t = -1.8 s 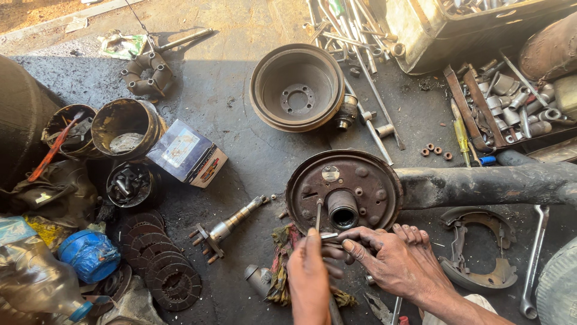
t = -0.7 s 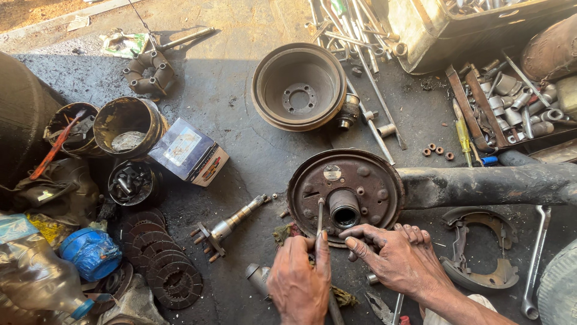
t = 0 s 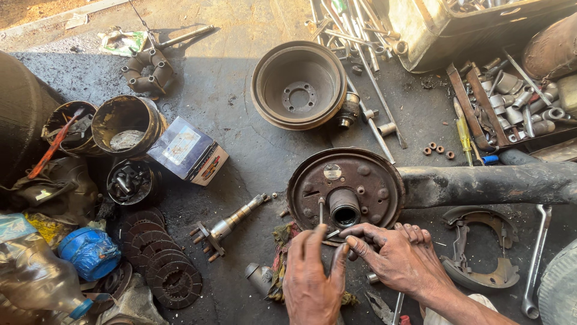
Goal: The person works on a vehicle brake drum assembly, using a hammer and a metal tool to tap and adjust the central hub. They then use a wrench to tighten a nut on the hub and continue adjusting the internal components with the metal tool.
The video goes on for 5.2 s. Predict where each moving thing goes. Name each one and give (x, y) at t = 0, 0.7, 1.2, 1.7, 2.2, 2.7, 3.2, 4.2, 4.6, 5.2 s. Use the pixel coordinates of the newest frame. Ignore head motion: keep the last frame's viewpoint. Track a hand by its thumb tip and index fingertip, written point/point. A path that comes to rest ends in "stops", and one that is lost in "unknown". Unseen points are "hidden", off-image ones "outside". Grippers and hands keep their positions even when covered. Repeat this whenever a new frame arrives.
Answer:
L-shaped hex key: (322, 217) (318, 220) (322, 238) (361, 249) (411, 236) (386, 239) (377, 242) (367, 232) stops
small hex socket bolt: (321, 200) (321, 200) (321, 200) (321, 200) (320, 203) (337, 254) (340, 263) hidden hidden (340, 263)
left hand: (344, 247)/(320, 229) (301, 232)/(310, 245) (293, 253)/(307, 265) (317, 241)/(327, 244) (313, 201)/(322, 214) (338, 266)/(326, 259) (344, 267)/(330, 255) (367, 261)/(353, 255) (372, 248)/(354, 262) (319, 268)/(311, 271)
right hand: (348, 247)/(350, 241) (348, 249)/(349, 240) (345, 254)/(342, 245) (377, 237)/(367, 229) (409, 207)/(395, 209) (380, 227)/(369, 226) (379, 225)/(365, 230) (375, 225)/(356, 239) (379, 262)/(377, 228) (368, 240)/(364, 245)

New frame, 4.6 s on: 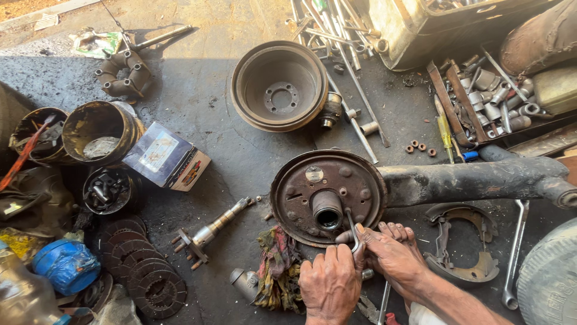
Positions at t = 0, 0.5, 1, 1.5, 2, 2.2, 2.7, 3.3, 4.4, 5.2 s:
L-shaped hex key: (353, 231) (355, 234) (358, 231) (356, 233) (355, 227) (355, 226) (356, 225) (355, 227) (356, 217) (356, 217)
hammer with metal pipe handle: (323, 309) (323, 309) (325, 310) (328, 284) (331, 276) (337, 271) (351, 271) (362, 270) (360, 258) (375, 240)
brake backing plate with hub and suspension arm: (328, 198) (328, 198) (328, 198) (328, 198) (328, 198) (328, 198) (328, 198) (328, 198) (328, 198) (328, 182)
left hand: (361, 249)/(343, 263) (308, 271)/(301, 273) (347, 314)/(327, 313) (338, 295)/(319, 289) (337, 286)/(319, 278) (348, 275)/(329, 275) (363, 274)/(360, 271) (380, 274)/(384, 259) (360, 259)/(360, 261) (282, 175)/(267, 175)
right hand: (368, 260)/(366, 226) (357, 240)/(353, 245) (356, 250)/(363, 244) (366, 225)/(360, 212) (356, 238)/(349, 230) (361, 230)/(350, 226) (365, 230)/(360, 234) (366, 237)/(356, 242) (385, 259)/(392, 246) (368, 271)/(373, 272)

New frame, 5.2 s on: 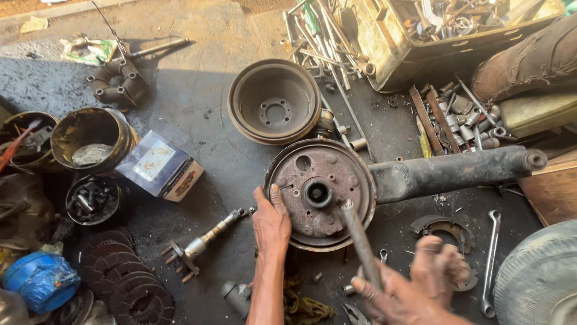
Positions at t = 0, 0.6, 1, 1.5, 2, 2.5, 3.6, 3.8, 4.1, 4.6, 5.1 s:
L-shaped hex key: (347, 228) (347, 228) (347, 228) (369, 247) (362, 235) hidden hidden hidden hidden (329, 226) (336, 219)
hammer with metal pipe handle: (364, 251) (403, 111) (433, 164) (422, 236) (404, 247) (448, 260) stops
left hand: (276, 187)/(259, 187) (275, 197)/(257, 194) (299, 225)/(277, 204) (362, 244)/(366, 221) (363, 235)/(359, 222) (356, 209)/(347, 202) (328, 215)/(340, 209) (329, 213)/(333, 210) (325, 217)/(322, 212) (339, 235)/(323, 251) (348, 223)/(338, 245)
right hand: (357, 281)/(361, 282) (431, 108)/(426, 104) (416, 177)/(426, 181) (424, 252)/(433, 237) (423, 250)/(422, 231) (366, 233)/(365, 220) (355, 240)/(354, 228) (354, 239)/(353, 227) (355, 237)/(353, 227) (356, 237)/(354, 228) (356, 241)/(351, 228)

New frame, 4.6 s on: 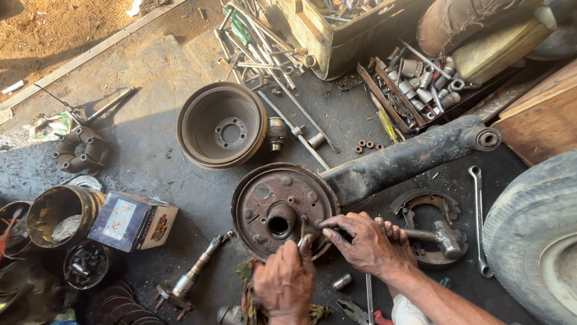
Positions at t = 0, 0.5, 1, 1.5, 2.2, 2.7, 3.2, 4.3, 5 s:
left hand: (305, 239)/(296, 259) (308, 227)/(308, 250) (274, 242)/(301, 224) (292, 256)/(298, 239) (311, 217)/(306, 238) (295, 239)/(295, 215) (286, 226)/(284, 219) (283, 251)/(308, 236) (317, 230)/(302, 240)
right hand: (325, 236)/(324, 227) (322, 242)/(317, 230) (309, 240)/(309, 228) (310, 239)/(311, 228) (312, 238)/(315, 228) (310, 238)/(308, 229) (307, 237)/(306, 231) (319, 231)/(318, 224) (322, 230)/(319, 225)

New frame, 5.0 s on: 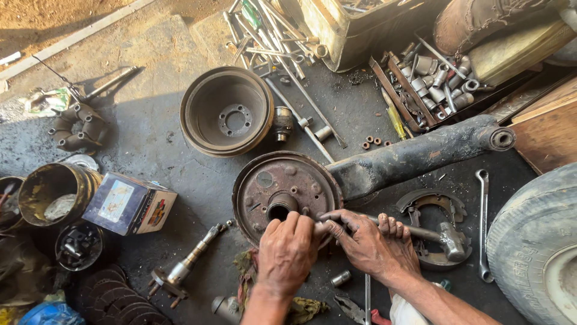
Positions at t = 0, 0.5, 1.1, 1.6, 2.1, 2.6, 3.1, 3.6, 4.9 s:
left hand: (324, 224)/(307, 233) (282, 234)/(297, 206) (289, 218)/(291, 212) (308, 226)/(315, 245) (284, 247)/(307, 225) (303, 211)/(298, 236) (296, 241)/(282, 210) (305, 232)/(294, 249) (307, 208)/(303, 227)

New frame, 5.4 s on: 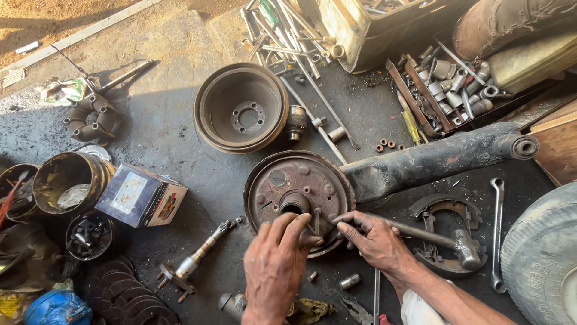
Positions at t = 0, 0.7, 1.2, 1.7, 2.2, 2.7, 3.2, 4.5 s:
L-shaped hex key: (316, 224) (318, 224) (316, 224) (314, 224) (316, 222) (321, 228) (321, 226) (298, 221)
left hand: (317, 235)/(302, 215) (327, 233)/(311, 223) (343, 226)/(323, 223) (295, 211)/(288, 210) (316, 236)/(303, 230) (323, 236)/(314, 216) (319, 236)/(309, 221) (309, 239)/(300, 230)
right hand: (339, 228)/(334, 223) (336, 237)/(336, 224) (341, 229)/(338, 219) (341, 228)/(341, 219) (344, 226)/(344, 215) (331, 242)/(328, 218) (335, 244)/(329, 226) (326, 246)/(308, 243)

